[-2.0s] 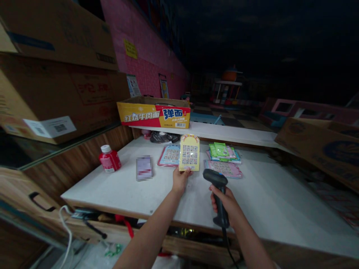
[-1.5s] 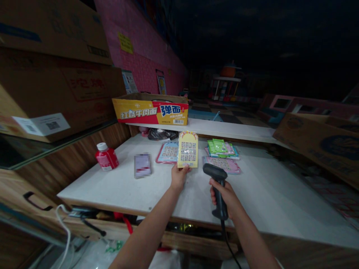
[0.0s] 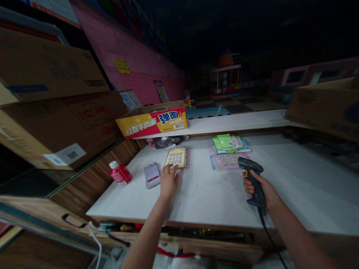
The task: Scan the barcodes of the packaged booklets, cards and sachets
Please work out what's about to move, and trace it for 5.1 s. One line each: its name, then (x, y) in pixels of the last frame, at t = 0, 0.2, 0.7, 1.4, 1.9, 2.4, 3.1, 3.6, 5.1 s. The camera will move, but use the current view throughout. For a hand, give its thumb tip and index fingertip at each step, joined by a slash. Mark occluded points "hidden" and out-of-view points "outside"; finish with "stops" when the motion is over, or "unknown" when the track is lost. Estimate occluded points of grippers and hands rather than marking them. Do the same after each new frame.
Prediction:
black barcode scanner: (254, 181) (254, 181) (253, 177) (253, 176) (253, 177) (242, 181) (230, 189) (259, 180) (258, 180)
pink packaged card: (229, 161) (229, 161) (229, 161) (225, 159) (209, 159) (197, 153) (194, 154) (196, 154) (175, 156)
left hand: (178, 173)/(179, 167) (180, 172)/(181, 166) (203, 164)/(204, 161) (217, 162)/(208, 156) (202, 167)/(200, 164) (199, 168)/(196, 166) (198, 168)/(195, 166) (200, 168)/(196, 165) (182, 169)/(183, 164)
right hand: (248, 172)/(247, 174) (248, 172)/(247, 175) (248, 168)/(245, 172) (248, 167)/(245, 172) (249, 168)/(245, 172) (233, 173)/(234, 177) (219, 181)/(223, 186) (254, 171)/(251, 175) (253, 171)/(250, 174)

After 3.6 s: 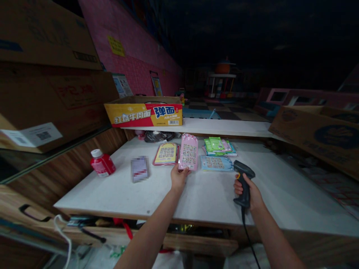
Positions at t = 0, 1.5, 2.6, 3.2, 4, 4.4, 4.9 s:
black barcode scanner: (244, 182) (243, 182) (242, 181) (237, 185) (232, 183) (240, 182) (240, 182)
pink packaged card: (188, 152) (167, 152) (167, 153) (167, 153) (167, 153) (167, 153) hidden
blue packaged card: (217, 164) (217, 164) (208, 166) (193, 153) (189, 154) (192, 156) (166, 152)
left hand: (190, 167)/(186, 164) (172, 166)/(173, 162) (198, 165)/(194, 164) (193, 168)/(189, 165) (192, 168)/(187, 165) (193, 168)/(189, 166) (165, 155)/(163, 159)
right hand: (240, 174)/(237, 178) (240, 174)/(236, 177) (240, 172)/(236, 176) (229, 175)/(228, 179) (225, 174)/(224, 179) (237, 173)/(234, 176) (237, 173)/(233, 176)

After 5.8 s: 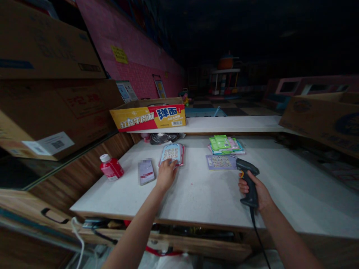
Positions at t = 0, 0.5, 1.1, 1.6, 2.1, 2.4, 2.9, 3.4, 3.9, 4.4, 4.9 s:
black barcode scanner: (250, 182) (249, 179) (248, 179) (249, 179) (249, 179) (249, 180) (223, 189) (224, 187) (225, 183) (251, 182) (252, 182)
purple packaged card: (222, 161) (222, 161) (219, 163) (218, 165) (211, 165) (196, 154) (189, 153) (190, 152) (190, 153) (191, 155) (171, 153)
left hand: (176, 169)/(177, 162) (202, 165)/(203, 163) (211, 164)/(202, 162) (209, 170)/(205, 159) (203, 167)/(198, 164) (193, 164)/(189, 163) (188, 164)/(184, 163) (188, 164)/(185, 163) (189, 164)/(185, 162) (188, 163)/(184, 162) (166, 156)/(160, 156)
right hand: (245, 172)/(242, 176) (245, 169)/(241, 174) (245, 169)/(241, 174) (246, 169)/(242, 175) (245, 170)/(241, 174) (245, 172)/(241, 175) (213, 181)/(216, 186) (214, 178)/(217, 184) (217, 173)/(219, 179) (249, 173)/(245, 177) (249, 173)/(246, 177)

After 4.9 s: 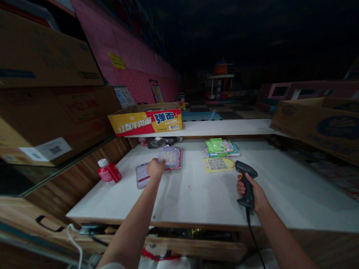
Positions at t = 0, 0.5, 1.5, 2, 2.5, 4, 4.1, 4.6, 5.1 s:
black barcode scanner: (247, 182) (246, 182) (246, 180) (247, 180) (245, 182) (214, 182) (214, 182) (215, 181) (246, 181)
yellow packaged card: (218, 164) (218, 164) (220, 162) (214, 168) hidden (191, 153) (191, 153) (191, 154) (194, 157)
left hand: (164, 159)/(158, 159) (177, 163)/(172, 159) (211, 167)/(208, 159) (208, 171)/(202, 166) unknown
right hand: (243, 173)/(241, 177) (243, 174)/(240, 177) (243, 170)/(240, 175) (245, 171)/(242, 176) (241, 173)/(238, 177) (205, 175)/(208, 181) (204, 175)/(208, 181) (206, 174)/(209, 179) (243, 171)/(240, 176)

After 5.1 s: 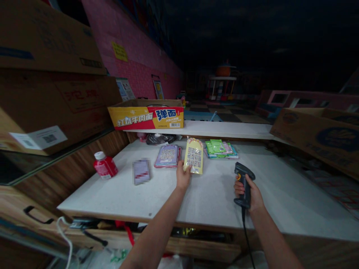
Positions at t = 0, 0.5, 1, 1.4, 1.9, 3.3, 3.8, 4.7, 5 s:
black barcode scanner: (245, 184) (244, 183) (243, 183) (243, 183) (242, 181) (240, 181) (225, 184) (246, 181) (247, 181)
yellow packaged card: (194, 156) (168, 148) (170, 153) (167, 153) stops
green sachet: (217, 146) (217, 146) (217, 146) (217, 146) (217, 146) (198, 160) (199, 158) (197, 163) (194, 164)
left hand: (191, 164)/(187, 163) (164, 154)/(161, 153) (171, 160)/(169, 155) (175, 161)/(169, 158) (190, 156)/(189, 153) (195, 164)/(195, 161) (195, 164)/(195, 162) (192, 162)/(194, 159) (199, 173)/(200, 168)
right hand: (242, 174)/(239, 178) (240, 174)/(238, 177) (240, 174)/(238, 177) (240, 175)/(237, 177) (238, 172)/(235, 175) (237, 172)/(232, 175) (216, 176)/(220, 180) (243, 171)/(241, 175) (244, 172)/(242, 173)

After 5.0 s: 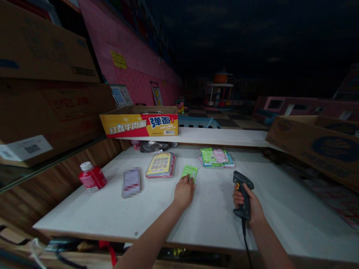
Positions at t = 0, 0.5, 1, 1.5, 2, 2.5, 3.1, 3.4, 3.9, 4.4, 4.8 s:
black barcode scanner: (244, 194) (243, 192) (242, 190) (241, 190) (239, 192) (226, 200) (238, 192) (245, 192) stops
green sachet: (189, 174) (182, 163) (181, 162) (181, 162) (181, 162) (181, 162) (181, 162) (181, 162) hidden hidden hidden
green sachet: (207, 155) (207, 155) (207, 152) (201, 159) (194, 167) (194, 167) (195, 169) (195, 170) (184, 171) (183, 166) (182, 166)
left hand: (194, 184)/(195, 179) (192, 170)/(185, 166) (206, 156)/(201, 156) unknown
right hand: (241, 184)/(239, 185) (241, 184)/(238, 185) (240, 181)/(237, 184) (238, 180)/(236, 183) (235, 182)/(232, 187) (216, 189)/(219, 196) (232, 182)/(229, 187) (244, 184)/(240, 187) stops

